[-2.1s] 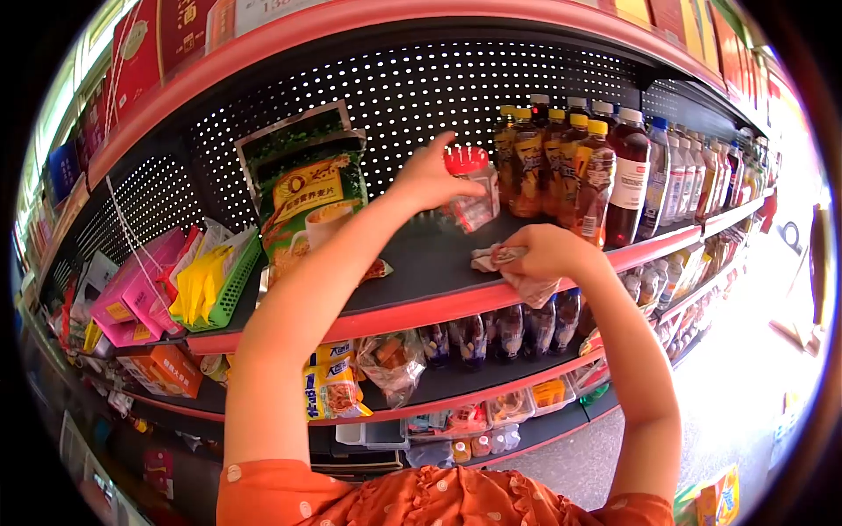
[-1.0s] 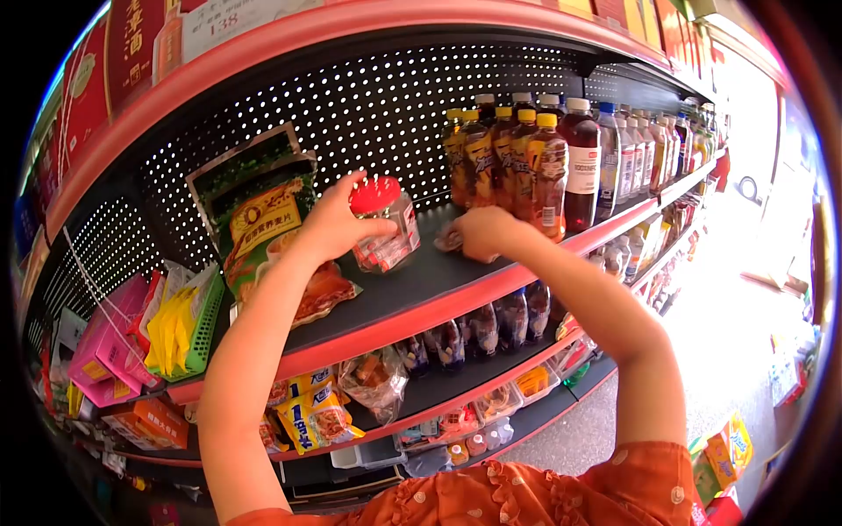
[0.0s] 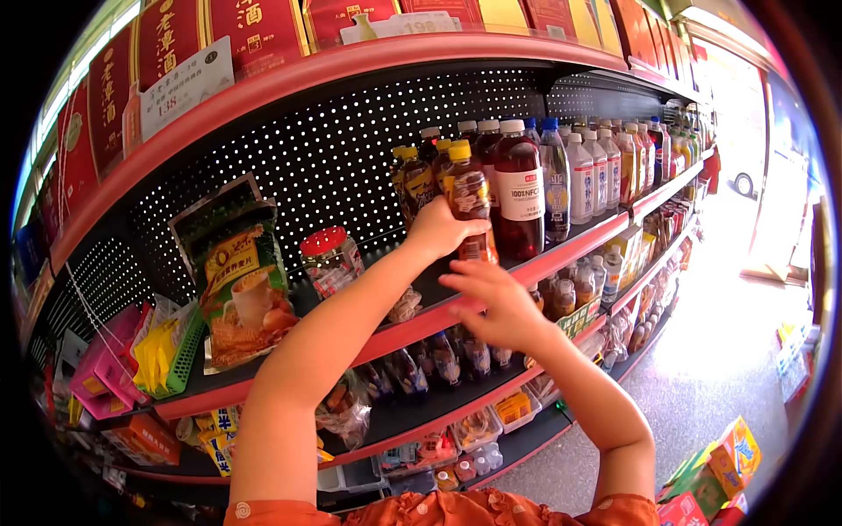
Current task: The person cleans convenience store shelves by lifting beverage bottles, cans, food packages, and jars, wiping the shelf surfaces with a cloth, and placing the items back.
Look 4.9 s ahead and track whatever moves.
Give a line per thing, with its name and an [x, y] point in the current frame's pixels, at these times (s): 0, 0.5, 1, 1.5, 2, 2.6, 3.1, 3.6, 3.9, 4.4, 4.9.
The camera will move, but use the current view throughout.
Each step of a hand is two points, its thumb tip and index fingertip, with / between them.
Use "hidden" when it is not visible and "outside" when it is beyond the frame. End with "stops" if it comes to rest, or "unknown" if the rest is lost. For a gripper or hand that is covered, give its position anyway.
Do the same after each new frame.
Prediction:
crumpled grey-pink cloth: [404, 305] [404, 305] [387, 295] [442, 273] [458, 261] [480, 258] [412, 299] [324, 334] [330, 330] stops
iced tea bottle with yellow cap: [470, 204] [419, 221] [387, 215] [379, 214] [379, 214] [379, 214] [379, 214] [379, 214] [379, 214] [391, 222] [418, 233]
iced tea bottle with yellow cap: [462, 204] [466, 212] [467, 199] [468, 203] [465, 193] [602, 215] [552, 222] [464, 205] [460, 211] [463, 211] [460, 218]
left hand: [484, 224]/[470, 210] [425, 258]/[399, 238] [397, 304]/[390, 281] [441, 278]/[433, 261] [457, 278]/[448, 248] [489, 256]/[478, 238] [408, 301]/[416, 285] [320, 342]/[324, 309] [386, 247]/[352, 221] [409, 231]/[395, 217] [438, 267]/[435, 237]
right hand: [457, 307]/[449, 275] [442, 166]/[452, 156] [392, 253]/[404, 231] [440, 144]/[442, 132] [456, 136]/[463, 130] [594, 123]/[594, 112] [546, 137]/[549, 125] [446, 146]/[453, 139] [439, 159]/[442, 149] [445, 161]/[441, 150] [444, 164]/[428, 155]

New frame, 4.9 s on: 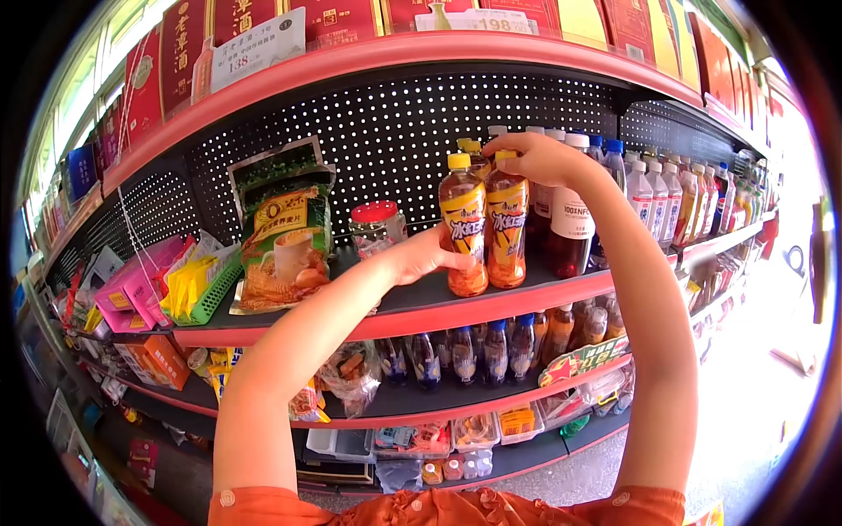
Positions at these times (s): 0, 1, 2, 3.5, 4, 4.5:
iced tea bottle with yellow cap: [475, 168] [469, 177] [445, 188] stops
left hand: [474, 264]/[480, 234] [476, 179]/[462, 176] [473, 284]/[462, 240] [443, 192]/[451, 189] [443, 189]/[453, 186] [356, 212]/[362, 193]
right hand: [500, 165]/[488, 153] [505, 159]/[508, 150] [523, 177]/[516, 148] [465, 150]/[457, 147] [469, 153]/[459, 149] [514, 130]/[503, 120]

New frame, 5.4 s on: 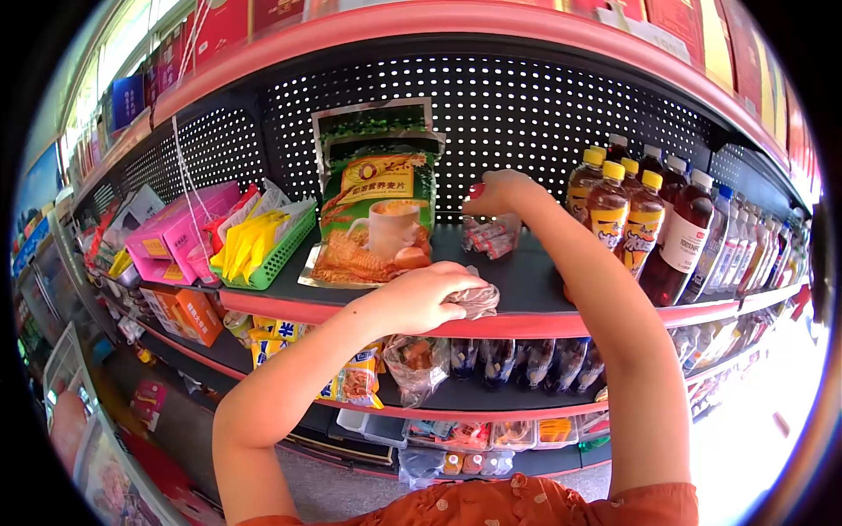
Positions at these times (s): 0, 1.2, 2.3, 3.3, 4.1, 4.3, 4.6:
clear plastic jar with red lid: [491, 221] [717, 405] [681, 395] [482, 243] [497, 250] stops
crumpled grey-pink cloth: [471, 299] hidden [414, 242] [226, 401] [249, 403] [251, 402] [262, 408]
left hand: [462, 313]/[483, 286] [543, 229]/[537, 221] [418, 234]/[401, 192] [212, 398]/[211, 376] [235, 393]/[236, 374] [238, 394]/[238, 375] [248, 399]/[249, 377]
right hand: [469, 215]/[492, 203] [739, 414]/[754, 373] [703, 426]/[713, 352] [394, 246]/[427, 208] [480, 227]/[499, 208] [467, 230]/[505, 209] [466, 237]/[489, 219]

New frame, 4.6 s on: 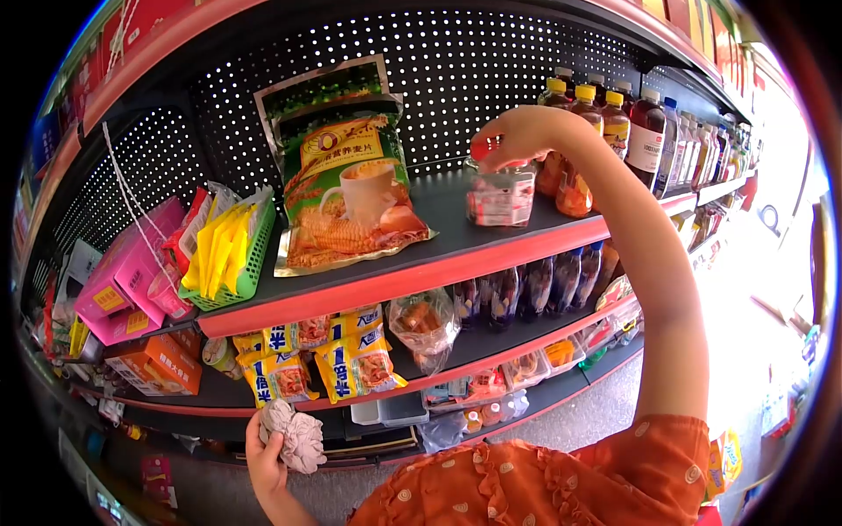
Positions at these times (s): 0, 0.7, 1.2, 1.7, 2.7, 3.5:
crumpled grey-pink cloth: [293, 435] [325, 300] [594, 289] [663, 221] [561, 351] [357, 462]
left hand: [278, 432]/[265, 407] [344, 311]/[337, 286] [580, 322]/[585, 278] [600, 245]/[604, 236] [505, 380]/[501, 370] [324, 493]/[314, 480]
right hand: [478, 169]/[483, 152] [548, 299]/[548, 283] [584, 306]/[589, 262] [665, 224]/[671, 209] [564, 350]/[560, 334] [359, 466]/[350, 450]

